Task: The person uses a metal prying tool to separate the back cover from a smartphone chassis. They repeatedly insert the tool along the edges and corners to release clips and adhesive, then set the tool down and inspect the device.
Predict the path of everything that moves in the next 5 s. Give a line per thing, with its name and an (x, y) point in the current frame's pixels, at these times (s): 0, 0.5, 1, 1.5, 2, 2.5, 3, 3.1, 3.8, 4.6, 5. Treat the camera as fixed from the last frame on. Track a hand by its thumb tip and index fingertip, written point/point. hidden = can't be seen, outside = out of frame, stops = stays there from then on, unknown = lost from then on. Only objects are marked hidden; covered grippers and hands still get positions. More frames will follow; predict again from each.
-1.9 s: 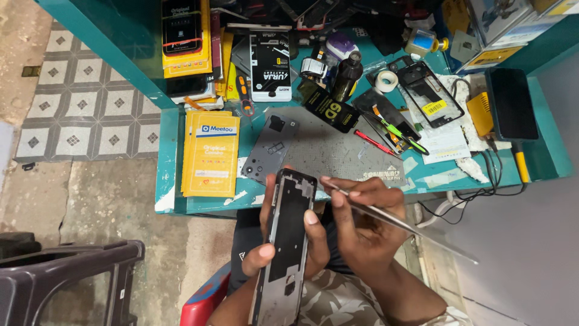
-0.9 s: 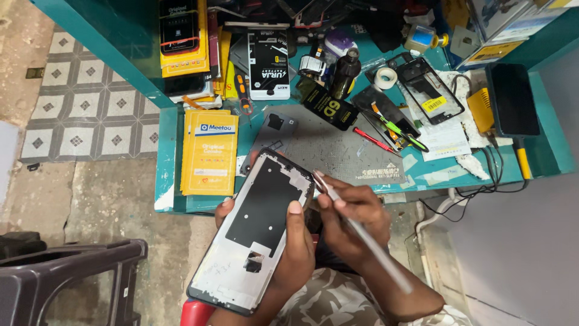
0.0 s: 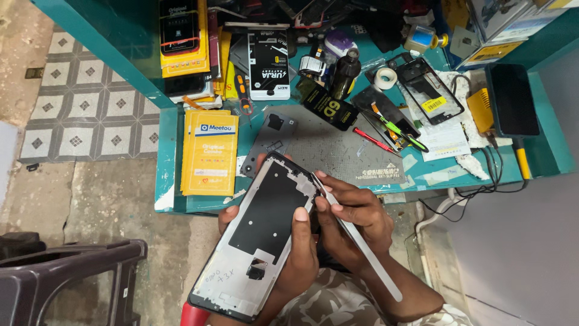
smartphone chassis with silver and black inner plate: (255, 236) (256, 237) (281, 248) (293, 239) (298, 240) (297, 243) (276, 230) (272, 229) (255, 232) (261, 238) (277, 248)
long flat metal prying tool: (356, 237) (362, 237) (373, 228) (373, 219) (375, 219) (376, 218) (357, 223) (355, 226) (355, 237) (365, 242) (385, 233)
left hand: (304, 219)/(290, 174) (304, 220)/(292, 179) (301, 210)/(270, 224) (305, 201)/(273, 186) (309, 203)/(277, 186) (307, 201)/(284, 217) (305, 209)/(300, 198) (308, 219)/(302, 200) (304, 215)/(294, 169) (302, 218)/(294, 181) (284, 230)/(291, 184)
right hand: (316, 201)/(337, 207) (319, 199)/(341, 204) (325, 195)/(343, 198) (322, 201)/(337, 200) (325, 206)/(338, 202) (324, 205)/(339, 201) (318, 190)/(335, 194) (317, 191)/(335, 196) (317, 202)/(338, 207) (323, 200)/(344, 206) (330, 207)/(348, 206)

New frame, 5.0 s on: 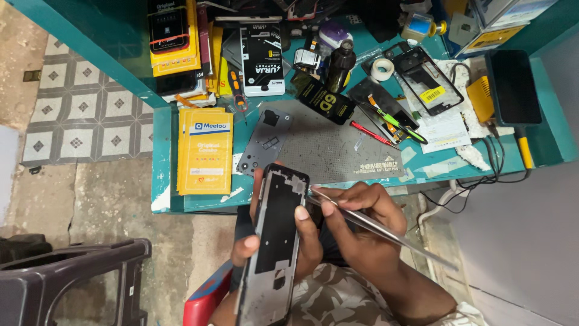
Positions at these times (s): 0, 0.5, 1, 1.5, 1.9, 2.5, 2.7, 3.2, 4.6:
smartphone chassis with silver and black inner plate: (273, 246) (273, 243) (256, 226) (249, 229) (249, 231) (271, 237) (274, 233) (218, 198) (241, 194)
long flat metal prying tool: (382, 229) (379, 227) (367, 221) (354, 232) (356, 232) (375, 231) (376, 229) (316, 126) (319, 149)
green and black toothbrush: (400, 126) (400, 126) (400, 126) (400, 126) (400, 126) (400, 126) (400, 126) (400, 126) (334, 187)
left hand: (279, 228)/(286, 181) (294, 213)/(278, 177) (295, 212)/(285, 181) (298, 209)/(290, 168) (299, 212)/(290, 169) (274, 208)/(288, 201) (273, 206)/(278, 193) (262, 197)/(213, 162) (284, 188)/(264, 152)
right hand: (326, 203)/(344, 203) (323, 211)/(339, 210) (321, 189)/(340, 190) (313, 194)/(336, 202) (314, 195)/(335, 199) (325, 197)/(341, 199) (323, 207)/(338, 207) (313, 141)/(323, 136) (312, 185)/(326, 188)

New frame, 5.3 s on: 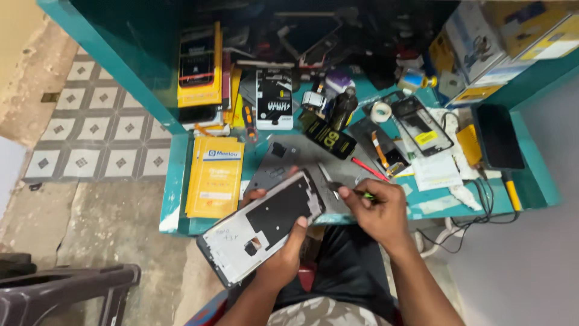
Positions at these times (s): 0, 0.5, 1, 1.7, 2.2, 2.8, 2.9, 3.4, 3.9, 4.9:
smartphone chassis with silver and black inner plate: (262, 226) (267, 214) (273, 214) (269, 226) (275, 234) (276, 210) (276, 208) (270, 202) (270, 205) (283, 211)
green and black toothbrush: (366, 195) (374, 190) (392, 190) (392, 196) (378, 196) (401, 189) (396, 189) (399, 190) (391, 191) (412, 154)
left hand: (305, 218)/(302, 185) (308, 215)/(289, 181) (317, 222)/(313, 187) (317, 226)/(313, 188) (320, 233)/(299, 192) (310, 223)/(281, 175) (309, 219)/(281, 172) (306, 211)/(276, 163) (305, 217)/(279, 171) (319, 221)/(302, 182)
right hand: (341, 198)/(353, 204) (340, 197)/(354, 203) (359, 203)/(378, 202) (368, 191)/(378, 198) (348, 197)/(366, 208) (391, 185)/(385, 184) (388, 186)/(382, 186) (384, 189)/(381, 184) (379, 193)/(376, 189) (368, 213)/(370, 200)

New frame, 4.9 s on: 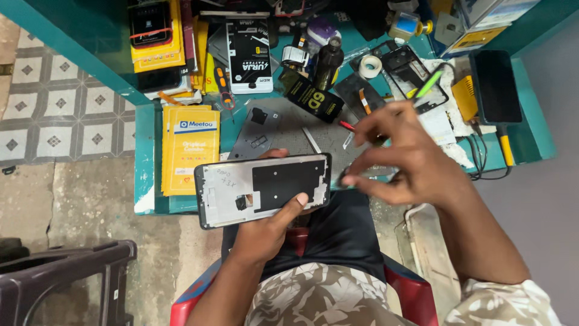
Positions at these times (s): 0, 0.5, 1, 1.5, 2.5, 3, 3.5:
smartphone chassis with silver and black inner plate: (263, 190) (263, 192) (269, 185) (265, 188) (250, 193) (255, 189) (265, 196)
green and black toothbrush: (398, 120) (400, 121) (385, 111) (380, 133) (385, 129) (388, 123) (400, 112)
left hand: (302, 198)/(282, 157) (304, 200)/(283, 157) (308, 202)/(290, 157) (306, 194)/(284, 151) (295, 192)/(272, 162) (300, 200)/(271, 154) (307, 207)/(283, 161)
right hand: (354, 187)/(355, 173) (353, 182)/(357, 168) (340, 194)/(346, 182) (339, 203)/(348, 190) (333, 192)/(341, 180) (344, 178)/(352, 168) (349, 185)/(361, 168)

